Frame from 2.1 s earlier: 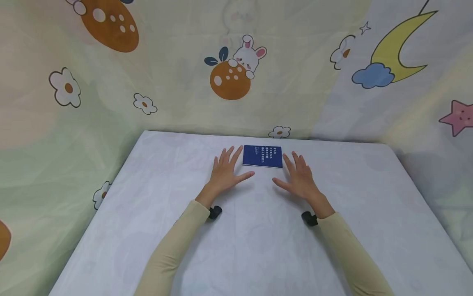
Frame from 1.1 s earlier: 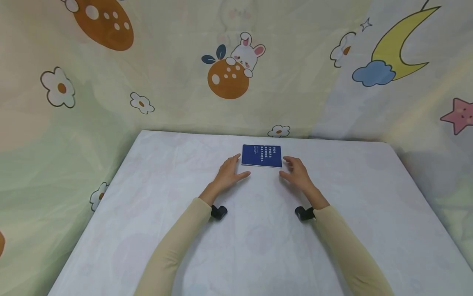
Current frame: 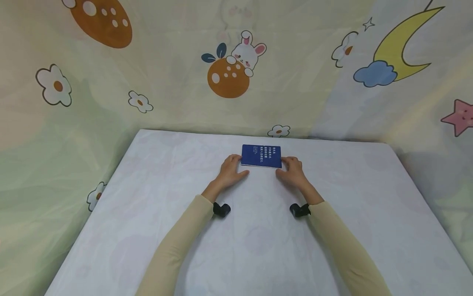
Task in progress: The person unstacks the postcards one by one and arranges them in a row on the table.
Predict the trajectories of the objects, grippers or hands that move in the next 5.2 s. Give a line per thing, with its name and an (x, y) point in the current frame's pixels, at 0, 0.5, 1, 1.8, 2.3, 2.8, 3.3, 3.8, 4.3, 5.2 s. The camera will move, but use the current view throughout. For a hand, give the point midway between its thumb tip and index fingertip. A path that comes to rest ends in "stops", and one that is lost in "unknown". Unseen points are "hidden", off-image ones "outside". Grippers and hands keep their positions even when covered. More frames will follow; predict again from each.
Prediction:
blue postcard with dense white text: (261, 156) (261, 157) (262, 156) (264, 157) (266, 161) (271, 163) (275, 165) (285, 168) (295, 170) (316, 177)
left hand: (246, 164) (244, 163) (244, 163) (246, 164) (248, 168) (251, 173) (255, 174) (265, 178) (274, 179) (296, 188)
right hand: (282, 165) (283, 164) (284, 164) (287, 164) (291, 168) (296, 170) (300, 173) (311, 177) (321, 180) (344, 187)

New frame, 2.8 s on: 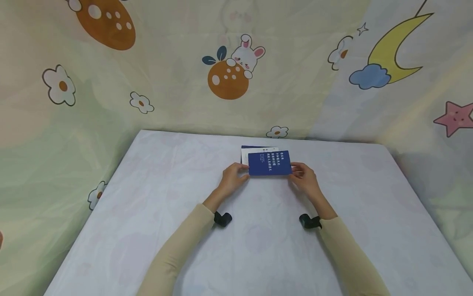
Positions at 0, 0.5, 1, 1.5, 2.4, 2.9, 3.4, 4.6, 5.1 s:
blue postcard with dense white text: (270, 163) (273, 165) (283, 168) (293, 170) (314, 176) (328, 181) (340, 186) (348, 189) (347, 189)
left hand: (250, 172) (254, 173) (264, 178) (273, 178) (294, 187) (310, 194) (322, 199) (330, 202) (327, 205)
right hand: (294, 170) (298, 173) (309, 176) (318, 179) (341, 186) (357, 192) (370, 199) (378, 202) (379, 193)

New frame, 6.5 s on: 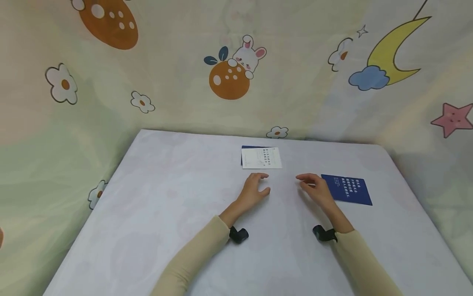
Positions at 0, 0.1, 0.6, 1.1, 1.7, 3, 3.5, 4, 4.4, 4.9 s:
white postcard with dark text: (262, 158) (262, 158) (262, 158) (262, 158) (261, 159) (262, 162) (266, 166) (271, 171) (277, 177) (288, 182)
left hand: (271, 183) (266, 181) (247, 172) (245, 168) (245, 167) (245, 168) (248, 173) (252, 179) (258, 184) (268, 188)
right hand: (302, 180) (298, 179) (286, 172) (285, 167) (284, 169) (285, 171) (290, 176) (295, 182) (302, 188) (312, 194)

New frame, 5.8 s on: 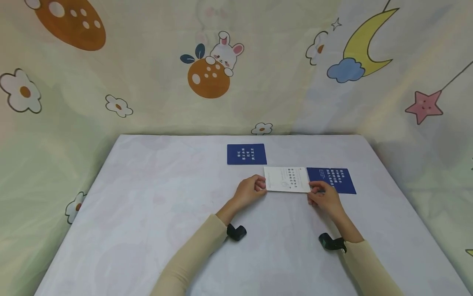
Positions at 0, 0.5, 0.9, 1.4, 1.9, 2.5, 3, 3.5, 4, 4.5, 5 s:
left hand: (267, 187) (271, 188) (270, 188) (263, 187) (248, 182) (233, 170) (228, 164) (229, 162) (228, 161) (227, 163) (226, 168)
right hand: (312, 190) (314, 191) (313, 190) (304, 186) (286, 179) (271, 167) (266, 161) (266, 162) (267, 162) (268, 161) (268, 166)

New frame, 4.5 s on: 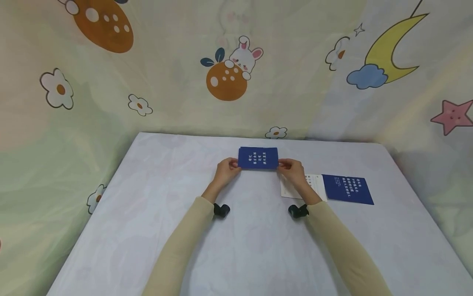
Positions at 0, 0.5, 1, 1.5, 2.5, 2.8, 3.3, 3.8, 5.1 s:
blue postcard with four short text lines: (258, 159) (258, 162) (259, 170) (259, 179) stops
left hand: (241, 165) (239, 170) (239, 177) (239, 186) (239, 189) (238, 188) (237, 181) (237, 169) (242, 162)
right hand: (281, 165) (281, 170) (283, 178) (284, 187) (283, 192) (282, 193) (283, 187) (281, 175) (279, 164)

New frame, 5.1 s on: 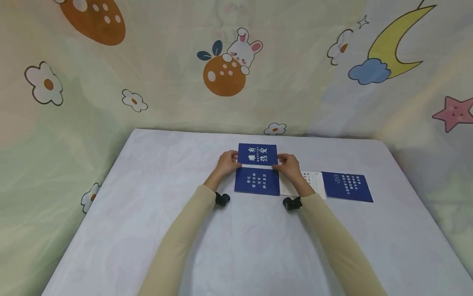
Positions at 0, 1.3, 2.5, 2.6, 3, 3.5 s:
blue postcard with four large characters: (258, 155) (250, 156) (224, 171) (222, 171) (215, 176) (212, 178)
left hand: (240, 159) (231, 162) (206, 177) (204, 178) (196, 181) (194, 182)
right hand: (278, 161) (271, 162) (247, 178) (245, 180) (238, 183) (237, 186)

